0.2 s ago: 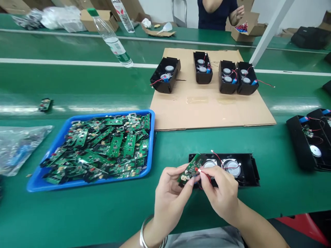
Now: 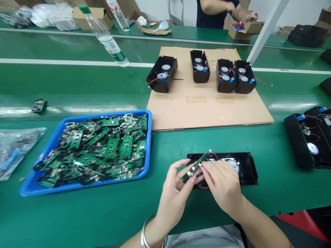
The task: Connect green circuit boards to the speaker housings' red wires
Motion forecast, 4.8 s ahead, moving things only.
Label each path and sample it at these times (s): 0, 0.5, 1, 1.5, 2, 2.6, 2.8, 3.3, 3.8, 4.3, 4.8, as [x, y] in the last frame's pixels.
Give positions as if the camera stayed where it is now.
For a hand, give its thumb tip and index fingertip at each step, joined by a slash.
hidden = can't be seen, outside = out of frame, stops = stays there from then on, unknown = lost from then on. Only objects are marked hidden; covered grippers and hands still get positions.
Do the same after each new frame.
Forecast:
green circuit board: [194, 168] [192, 168] [198, 175] [174, 192] [211, 192] [212, 172] [212, 172] [211, 176] [211, 179] [208, 173] [211, 172]
left hand: [197, 176]/[190, 165] [190, 174]/[191, 168] [196, 188]/[200, 179] [178, 198]/[184, 184] [213, 197]/[212, 188] [213, 175]/[213, 166] [213, 175]/[214, 166] [212, 178]/[218, 171] [211, 180]/[218, 176] [208, 174]/[206, 170] [212, 175]/[212, 167]
right hand: [204, 168]/[199, 168] [203, 168]/[199, 176] [205, 172]/[200, 181] [237, 164]/[235, 161] [226, 167]/[225, 165] [223, 169]/[216, 171] [222, 170]/[216, 171] [220, 170]/[215, 167] [217, 173]/[214, 171] [222, 163]/[218, 158] [222, 173]/[216, 176]

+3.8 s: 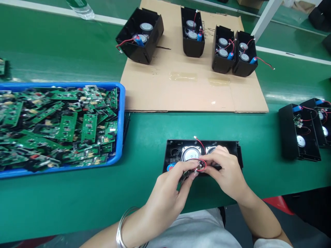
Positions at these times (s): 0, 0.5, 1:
green circuit board: [190, 171] [188, 165] [192, 164]
left hand: [191, 173]/[199, 168] [188, 166]/[186, 160] [192, 167]/[193, 158]
right hand: [198, 165]/[196, 162] [207, 153]/[203, 148] [205, 165]/[198, 168]

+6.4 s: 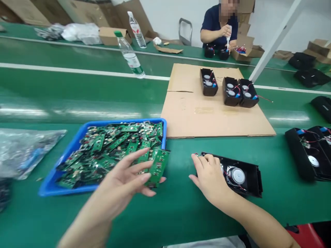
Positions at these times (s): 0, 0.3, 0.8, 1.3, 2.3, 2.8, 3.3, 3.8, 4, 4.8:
green circuit board: [157, 167] [173, 174] [190, 170] [188, 172] [188, 185] [192, 185] [196, 184] [179, 201] [191, 217] [218, 180]
left hand: [160, 175]/[151, 151] [177, 180]/[175, 159] [189, 177]/[194, 162] [190, 177]/[191, 165] [195, 188]/[192, 165] [198, 180]/[199, 170] [203, 186]/[201, 173] [179, 205]/[183, 195] [190, 220]/[191, 211] [218, 185]/[214, 176]
right hand: [195, 170]/[191, 159] [205, 163]/[207, 155] [207, 169]/[201, 173] [205, 172]/[196, 173] [199, 180]/[192, 181] [204, 187]/[198, 185] [203, 188]/[196, 183] [239, 170]/[238, 173] [245, 183]/[247, 186] [244, 180]/[238, 184]

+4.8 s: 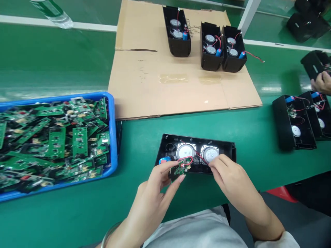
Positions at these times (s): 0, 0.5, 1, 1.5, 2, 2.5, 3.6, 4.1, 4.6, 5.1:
green circuit board: [180, 169] [182, 164] [182, 168] [182, 168] [176, 167] [178, 177] [183, 165] [182, 163] [185, 171] [184, 172]
left hand: [180, 175]/[177, 164] [183, 170]/[180, 158] [183, 172]/[188, 164] [181, 172]/[189, 163] [177, 172]/[183, 163] [177, 183]/[177, 174] [183, 169]/[188, 158] [183, 166]/[187, 155] [183, 173]/[195, 168] [184, 175]/[193, 168]
right hand: [216, 164]/[209, 168] [197, 160]/[190, 161] [194, 162]/[192, 167] [193, 162]/[189, 157] [189, 162]/[190, 160] [198, 152]/[198, 158] [197, 164]/[193, 169] [195, 167]/[192, 168] [195, 166]/[189, 158] [194, 164]/[189, 161]

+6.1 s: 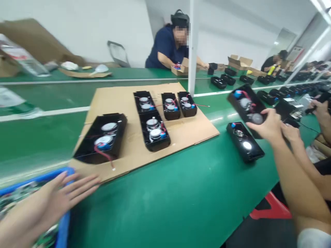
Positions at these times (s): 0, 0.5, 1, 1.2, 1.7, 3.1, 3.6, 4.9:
green circuit board: hidden hidden hidden hidden hidden [96, 241] [107, 238] [143, 229]
black speaker housing with red wires: [249, 110] [246, 120] [243, 128] stops
black speaker housing with red wires: [102, 138] [102, 136] [131, 173] [161, 200] [152, 216] [157, 202] stops

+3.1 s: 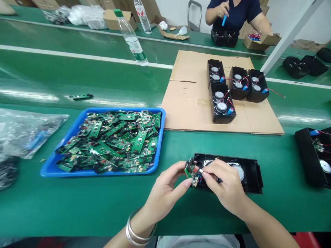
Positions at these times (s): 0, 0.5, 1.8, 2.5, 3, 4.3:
green circuit board: [192, 172] [198, 175] [213, 184] [214, 177] [215, 175] [215, 180]
left hand: [192, 178]/[196, 166] [196, 183]/[205, 172] [216, 190]/[217, 177] [216, 181]/[216, 171] [217, 180]/[218, 169] [214, 182]/[224, 174]
right hand: [205, 171]/[200, 180] [206, 173]/[210, 186] [229, 181]/[226, 187] [227, 172]/[222, 175] [225, 173]/[221, 180] [222, 176]/[221, 184]

